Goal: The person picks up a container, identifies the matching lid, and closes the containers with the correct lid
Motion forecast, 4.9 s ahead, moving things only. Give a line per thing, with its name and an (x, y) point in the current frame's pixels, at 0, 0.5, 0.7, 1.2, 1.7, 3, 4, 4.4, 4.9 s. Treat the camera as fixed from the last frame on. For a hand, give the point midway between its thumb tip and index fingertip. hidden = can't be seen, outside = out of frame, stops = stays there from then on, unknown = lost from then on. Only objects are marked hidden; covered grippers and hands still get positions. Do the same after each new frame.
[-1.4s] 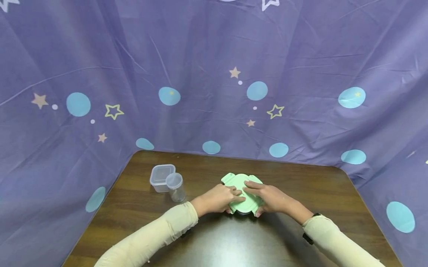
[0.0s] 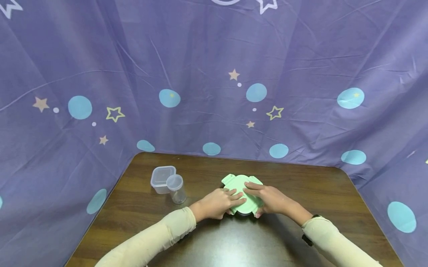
left hand: (233, 206) (233, 206) (233, 206) (233, 206) (233, 205) (234, 204) (236, 206) (235, 206) (227, 196)

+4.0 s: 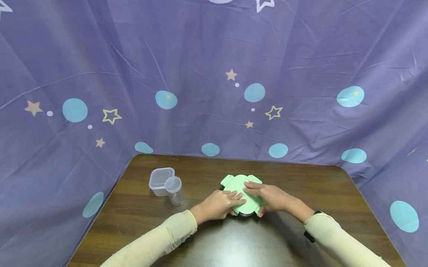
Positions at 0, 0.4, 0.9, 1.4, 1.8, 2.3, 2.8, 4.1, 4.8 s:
left hand: (236, 207) (234, 208) (226, 197) (226, 198) (221, 199) (224, 205) (229, 210) stops
right hand: (247, 202) (247, 203) (247, 202) (239, 202) (237, 207) (242, 209) (246, 206) stops

